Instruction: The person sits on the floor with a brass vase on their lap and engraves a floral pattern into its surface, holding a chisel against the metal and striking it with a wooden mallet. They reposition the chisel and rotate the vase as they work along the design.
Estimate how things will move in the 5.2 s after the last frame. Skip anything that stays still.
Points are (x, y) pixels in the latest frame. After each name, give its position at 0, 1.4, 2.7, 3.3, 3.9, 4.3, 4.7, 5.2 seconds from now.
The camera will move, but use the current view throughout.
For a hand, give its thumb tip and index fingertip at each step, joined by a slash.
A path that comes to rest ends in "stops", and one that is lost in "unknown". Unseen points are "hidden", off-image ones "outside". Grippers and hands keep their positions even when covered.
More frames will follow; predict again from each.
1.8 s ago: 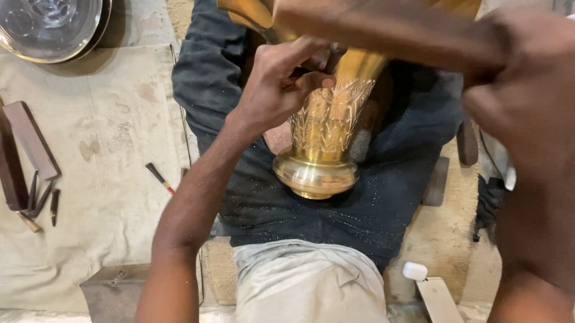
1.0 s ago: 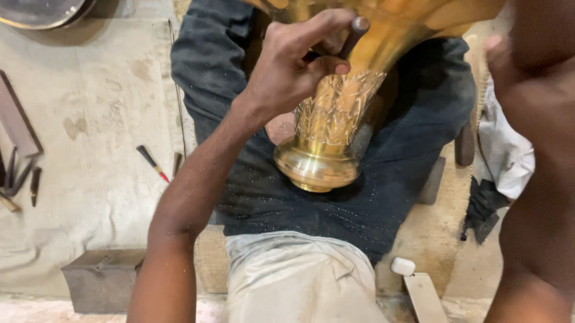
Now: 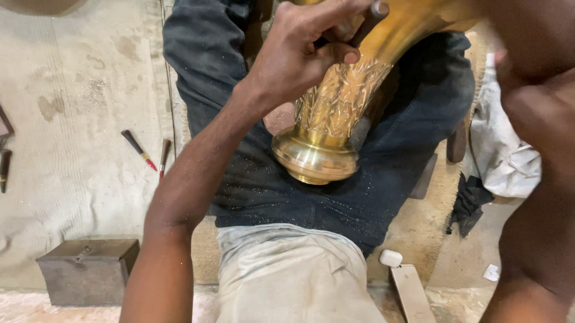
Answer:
small dark steel chisel: (367, 26) (395, 29) (388, 28) (389, 40) (387, 19) (376, 21) (381, 24) (399, 20)
long wooden bar mallet: (530, 31) (509, 74) (482, 68) (462, 67) (502, 44) (457, 20) (523, 44) (562, 69)
left hand: (359, 49)/(372, 7) (381, 50)/(410, 16) (386, 47)/(398, 16) (378, 49)/(413, 7) (380, 47)/outside (379, 42)/outside (374, 49)/(383, 14) (388, 38)/outside
right hand: (493, 69)/(505, 59) (482, 146)/(552, 108) (489, 143)/(545, 91) (479, 130)/(536, 78) (511, 97)/(545, 47) (512, 79)/(537, 28) (509, 105)/(568, 41) (484, 105)/(506, 100)

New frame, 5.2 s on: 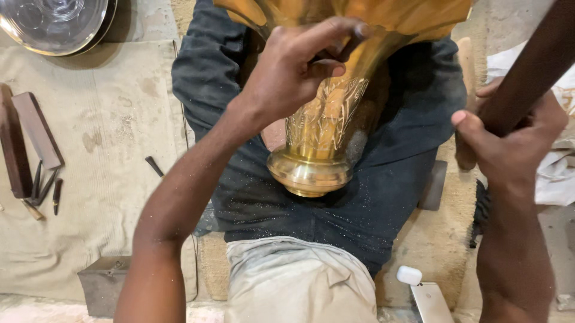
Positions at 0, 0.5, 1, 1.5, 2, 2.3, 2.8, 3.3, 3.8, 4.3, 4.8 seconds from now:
small dark steel chisel: (349, 47) (353, 58) (351, 50) (334, 50) (330, 51) (329, 51) (327, 59) (337, 42) (330, 54) stops
long wooden bar mallet: (530, 72) (431, 46) (428, 26) (407, 28) (391, 25) (394, 22) (401, 52) (478, 63) (381, 31) (421, 37) (422, 43)
left hand: (345, 62)/(367, 24) (343, 68)/(374, 32) (338, 64)/(363, 29) (338, 66)/(341, 24) (335, 69)/(334, 23) (331, 70)/(328, 31) (330, 68)/(332, 43) (338, 64)/(342, 16) (329, 65)/(331, 34) (333, 65)/(331, 27) (329, 67)/(328, 33)
right hand: (460, 112)/(482, 106) (469, 79)/(489, 74) (459, 65)/(468, 51) (477, 71)/(481, 40) (472, 75)/(476, 46) (469, 74)/(475, 47) (461, 99)/(470, 85) (438, 100)/(456, 114) (470, 63)/(487, 57) (474, 68)/(489, 59) (478, 71)/(491, 59)

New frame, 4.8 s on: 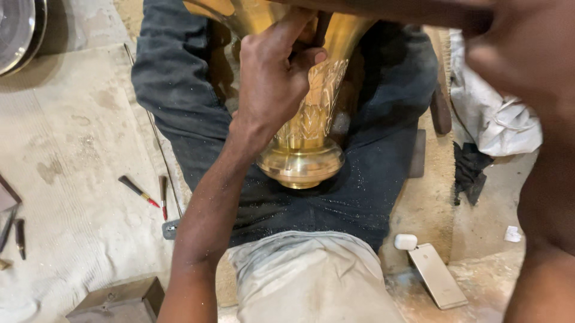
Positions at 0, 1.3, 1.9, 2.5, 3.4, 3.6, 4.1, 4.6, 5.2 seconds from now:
small dark steel chisel: (322, 30) (321, 38) (330, 37) (306, 35) (326, 21) (333, 22) (333, 22) (312, 30) (324, 31)
long wooden bar mallet: (409, 11) (500, 23) (495, 32) (431, 2) (482, 10) (483, 22) (488, 23) (433, 25) (494, 36)
left hand: (321, 47)/(320, 10) (325, 55)/(320, 12) (324, 55)/(326, 23) (319, 47)/(305, 15) (330, 41)/outside (338, 44)/outside (332, 41)/outside (329, 43)/(309, 4) (328, 45)/(318, 7)
right hand: (465, 32)/(477, 18) (461, 39)/(471, 15) (461, 38)/(470, 10) (463, 31)/outside (462, 40)/(466, 8) (454, 43)/(464, 25) (467, 53)/(465, 23) (443, 60)/(437, 38) (477, 62)/(467, 44)

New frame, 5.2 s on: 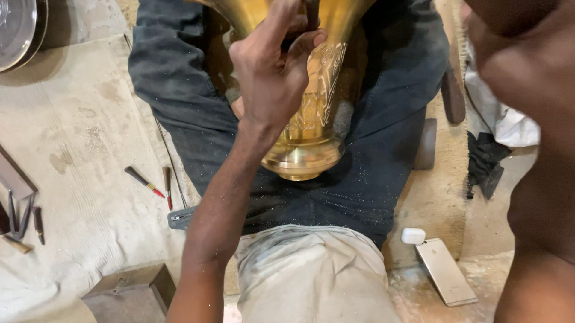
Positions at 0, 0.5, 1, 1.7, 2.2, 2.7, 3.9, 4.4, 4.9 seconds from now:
small dark steel chisel: (312, 14) (319, 22) (320, 29) (252, 59) (205, 80) (260, 55) (346, 24) (345, 26) (342, 27)
long wooden bar mallet: (508, 13) (415, 16) (388, 14) (391, 4) (477, 49) (477, 43) outside outside outside
left hand: (319, 30)/outside (324, 35)/outside (333, 30)/outside (326, 36)/(314, 1) (233, 97)/(211, 59) (286, 86)/(266, 35) (344, 47)/outside (338, 46)/outside (333, 49)/(348, 5)
right hand: (487, 44)/(476, 24) (484, 46)/(482, 25) (482, 52)/(490, 31) (446, 63)/(464, 45) (401, 121)/(440, 99) (383, 120)/(397, 126) (444, 31)/outside (450, 30)/(466, 9) (453, 36)/outside

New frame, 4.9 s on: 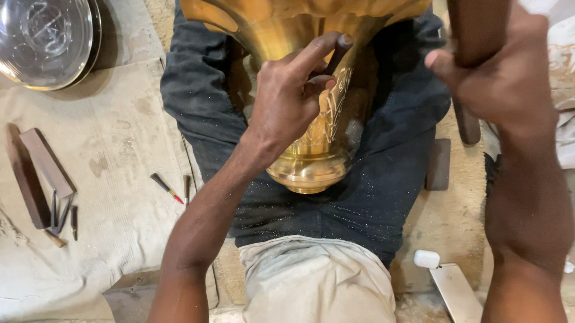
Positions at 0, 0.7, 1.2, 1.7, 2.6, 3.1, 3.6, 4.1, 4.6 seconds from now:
small dark steel chisel: (336, 57) (335, 57) (342, 59) (343, 58) (331, 65) (328, 71) (332, 69) (333, 75) (258, 127)
long wooden bar mallet: (479, 31) (485, 25) (489, 18) (496, 28) (484, 58) (395, 58) (483, 68) (404, 46) (441, 54)
left hand: (329, 76)/(340, 38) (328, 79)/(339, 38) (331, 83)/(340, 40) (325, 80)/(343, 33) (329, 85)/(339, 46) (319, 84)/(327, 53) (319, 85)/(338, 48) (328, 86)/(341, 50) (276, 133)/(255, 107)
right hand: (446, 64)/(457, 14) (443, 67)/(459, 48) (446, 65)/(472, 40) (452, 67)/(470, 60) (460, 76)/(484, 48) (443, 95)/(449, 69) (457, 101)/(470, 89) (432, 89)/(437, 76) (428, 38)/(439, 15)

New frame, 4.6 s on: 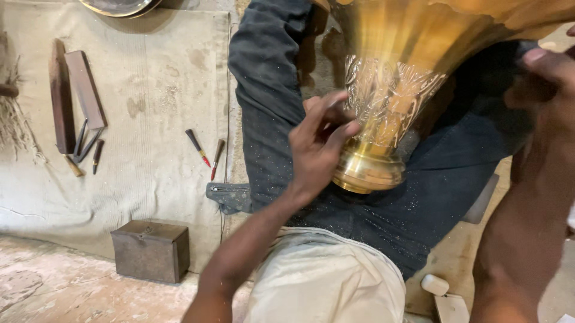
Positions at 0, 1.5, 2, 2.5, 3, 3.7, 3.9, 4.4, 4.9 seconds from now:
small dark steel chisel: (340, 115) (402, 54) (429, 36) (380, 40) (385, 85) (365, 110) (369, 109) (364, 117) (370, 114)
long wooden bar mallet: (544, 90) (544, 110) (541, 112) (439, 265) outside (461, 75) (421, 77) (416, 95) (419, 90)
left hand: (356, 126)/(344, 94) (412, 94)/(416, 33) (431, 75)/(442, 12) (390, 79)/(390, 29) (389, 120)/(399, 72) (368, 129)/(380, 101) (366, 127)/(380, 100) (362, 127)/(380, 109) (363, 125)/(373, 113)
right hand: (536, 70)/(557, 49) (461, 158)/(481, 166) (461, 159)/(482, 165) outside/(492, 316) outside (487, 150)/(523, 105) (509, 148)/(527, 92) (509, 150)/(513, 105) (519, 157)/(531, 121)

